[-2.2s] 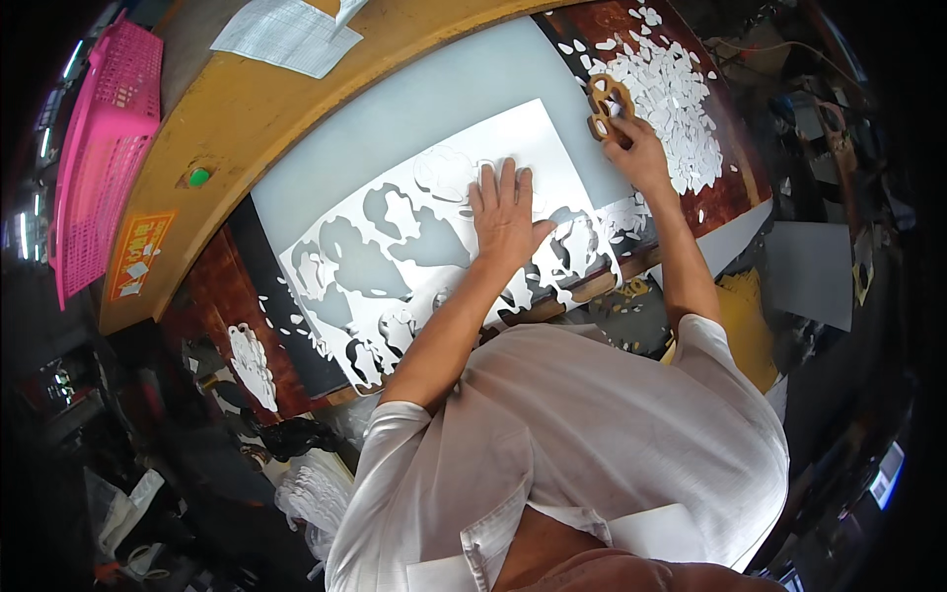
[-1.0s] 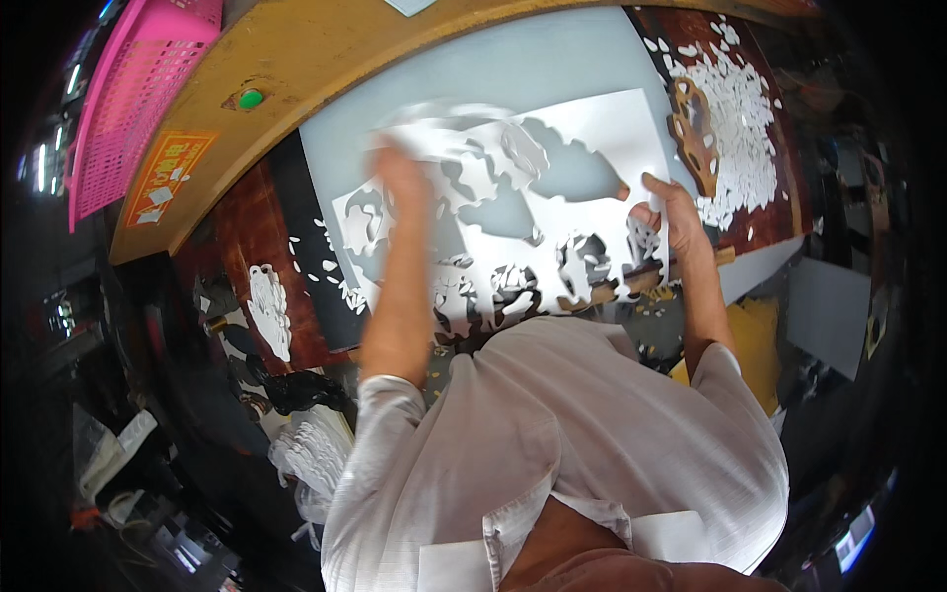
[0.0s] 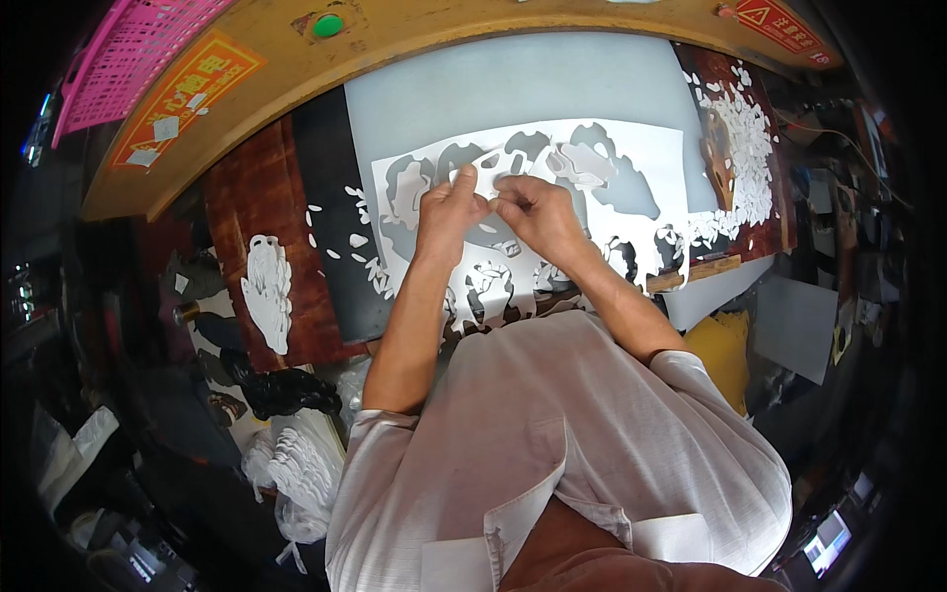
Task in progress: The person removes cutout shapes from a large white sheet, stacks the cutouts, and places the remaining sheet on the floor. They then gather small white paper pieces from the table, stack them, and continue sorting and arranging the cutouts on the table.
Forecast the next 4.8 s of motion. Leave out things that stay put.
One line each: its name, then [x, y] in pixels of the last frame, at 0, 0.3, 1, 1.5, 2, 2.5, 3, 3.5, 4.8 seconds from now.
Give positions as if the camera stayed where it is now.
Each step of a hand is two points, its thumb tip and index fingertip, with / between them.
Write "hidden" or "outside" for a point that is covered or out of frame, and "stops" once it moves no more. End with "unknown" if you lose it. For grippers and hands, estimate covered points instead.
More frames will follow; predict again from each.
white sheet with cut-out holes: [530, 244] [530, 244] [541, 225] [556, 226] [532, 233] [529, 235] [509, 230] [535, 208] [530, 228]
white cutout shapes: [479, 175] [496, 184] [478, 174] [550, 170] [487, 186] [483, 201] [296, 247] [214, 272] [315, 284]
left hand: [465, 166]/[477, 196] [488, 168]/[497, 207] [445, 149]/[460, 158] [571, 196]/[558, 195] [503, 160]/[494, 176] [488, 153]/[484, 167] [228, 238]/[232, 223] [196, 294]/[192, 281] [431, 274]/[433, 270]
right hand: [501, 203]/[501, 185] [521, 212]/[519, 198] [602, 179]/[604, 157] [584, 185]/[577, 172] [581, 182]/[576, 169] [599, 178]/[597, 172] [603, 166]/[601, 164] [619, 178]/[621, 167] [702, 256]/[694, 251]

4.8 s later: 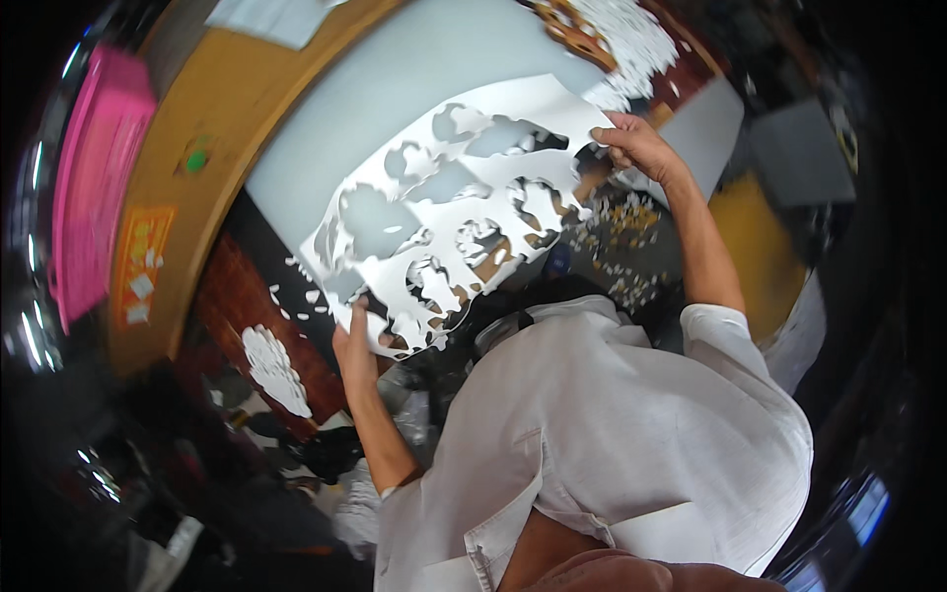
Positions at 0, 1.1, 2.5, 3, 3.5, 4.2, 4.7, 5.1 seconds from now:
white sheet with cut-out holes: [451, 215] [802, 288] [791, 325] stops
left hand: [359, 313]/[364, 307] [759, 92]/[748, 102] [744, 240]/[735, 238] [760, 200]/[748, 199] [726, 163]/[716, 160] [798, 293]/[794, 290] [804, 339]/[802, 338] [783, 378]/[780, 377]
right hand: [596, 130]/[589, 131] [802, 355]/[801, 339] [694, 352]/[691, 348] [775, 361]/[775, 360] [702, 350]/[706, 358] [768, 419]/[765, 419] [812, 498]/[808, 497] [837, 450]/[833, 450]

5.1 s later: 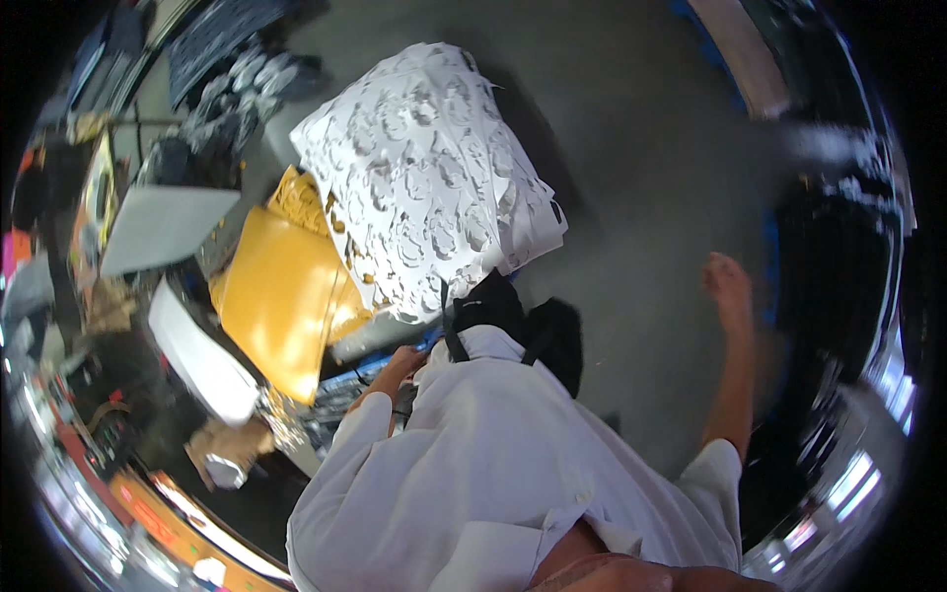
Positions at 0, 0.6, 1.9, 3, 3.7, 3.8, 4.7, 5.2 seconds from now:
bundle of white perforated scrap sheets: [422, 181] [422, 181] [477, 201] [486, 190] [477, 196] [476, 196] [472, 193] [454, 171]
left hand: [414, 353]/[412, 357] [488, 270]/[495, 272] [506, 287]/[507, 283] [494, 281]/[495, 278] [489, 319]/[486, 312] [495, 312]/[492, 306] [508, 299]/[508, 297] [520, 275]/[522, 272]
right hand: [709, 261]/[706, 256] [574, 119]/[577, 125] [463, 86]/[471, 78] [451, 50]/[453, 51] [411, 33]/[410, 34] [416, 36]/[414, 37] [478, 82]/[483, 82] [391, 39]/[400, 38]

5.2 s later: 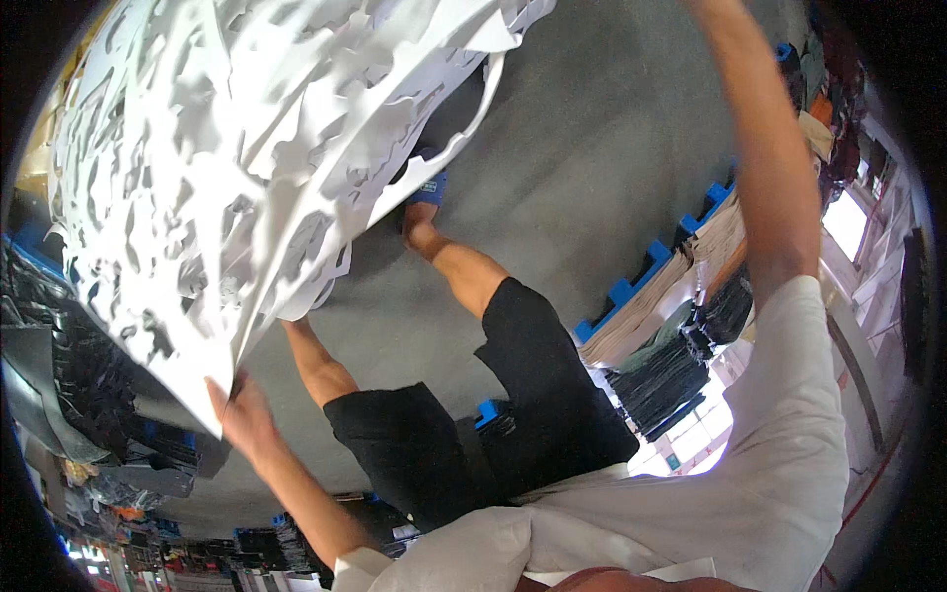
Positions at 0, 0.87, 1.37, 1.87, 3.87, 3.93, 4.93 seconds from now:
bundle of white perforated scrap sheets: [259, 148] [384, 8] [268, 188] [266, 192] hidden hidden [271, 98]
left hand: [202, 382]/[209, 364] [229, 275]/[243, 267] [233, 327]/[233, 316] [152, 437]/[149, 414] unknown
right hand: outside outside [476, 50]/[475, 54] outside unknown

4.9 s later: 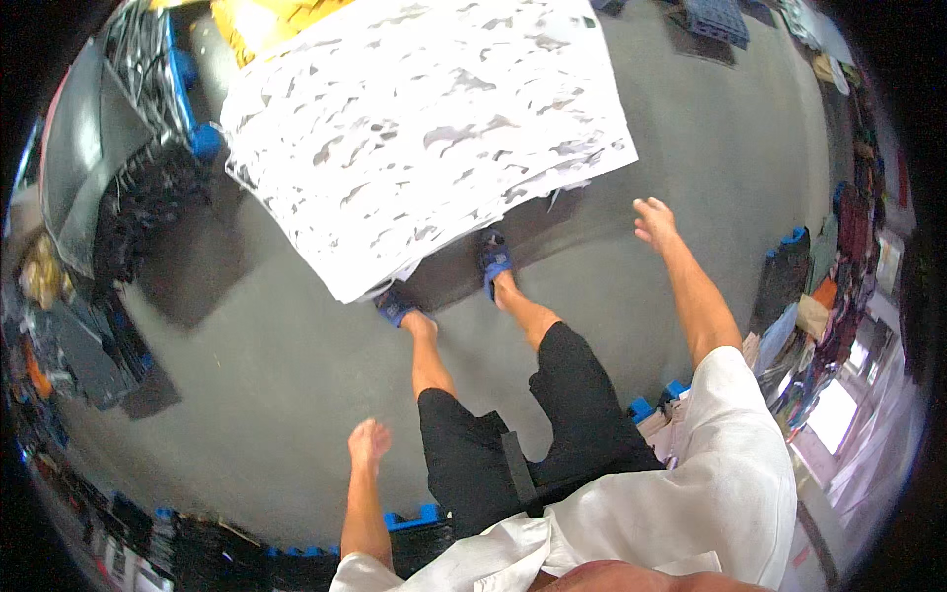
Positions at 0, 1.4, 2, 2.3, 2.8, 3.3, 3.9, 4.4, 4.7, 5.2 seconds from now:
bundle of white perforated scrap sheets: [422, 133] [454, 106] [443, 132] [456, 139] [440, 119] [395, 128] stops
left hand: [371, 418]/[375, 419] [556, 72]/[543, 84] [570, 47]/[549, 46] [608, 105]/[591, 95] [576, 129]/[547, 123] [667, 269]/[672, 277] outside unknown
right hand: [635, 199]/[647, 201] [579, 55]/[564, 62] [588, 54]/[574, 63] [613, 114]/[610, 120] [595, 78]/[582, 74] [792, 107]/[795, 112] outside unknown

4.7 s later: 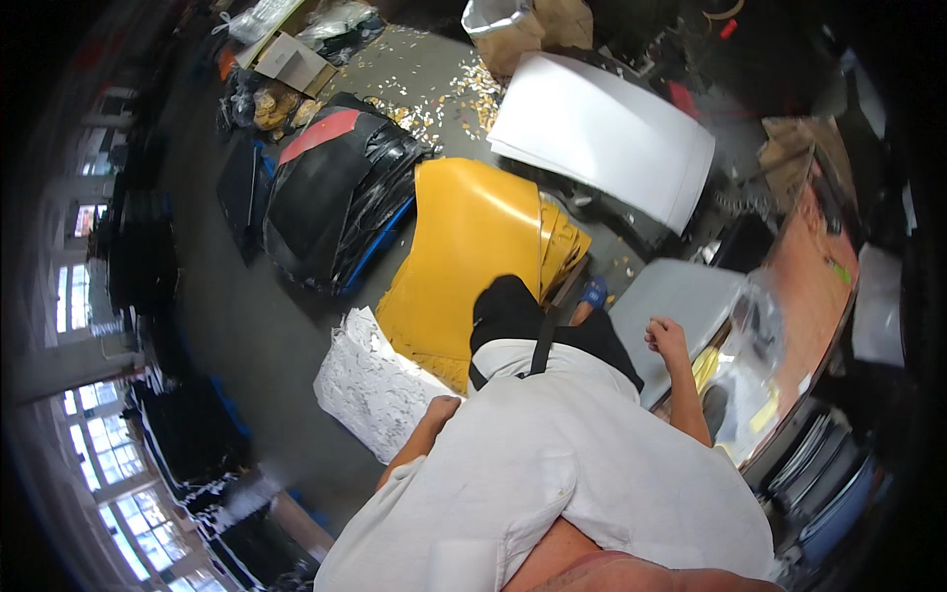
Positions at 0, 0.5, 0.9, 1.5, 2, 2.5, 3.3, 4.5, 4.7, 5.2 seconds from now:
plain uncut white sheet: [604, 138] [604, 138] [604, 138] [604, 138] [604, 138] [604, 138] [604, 138] [550, 103] [557, 98] [511, 51]
left hand: [455, 397]/[457, 406] [461, 316]/[468, 323] [386, 170]/[386, 171] [362, 83]/[364, 87] outside outside outside [379, 35]/[383, 33] [388, 36]/[391, 33] [393, 53]/[395, 54]
right hand: [649, 329]/[645, 328] [633, 259]/[631, 261] [552, 147]/[545, 150] [505, 68]/[504, 69] [474, 51]/[472, 53] [444, 1]/[441, 4] [399, 56]/[397, 60] [489, 115]/[485, 124] [513, 61]/[510, 67] [489, 7]/[492, 12]

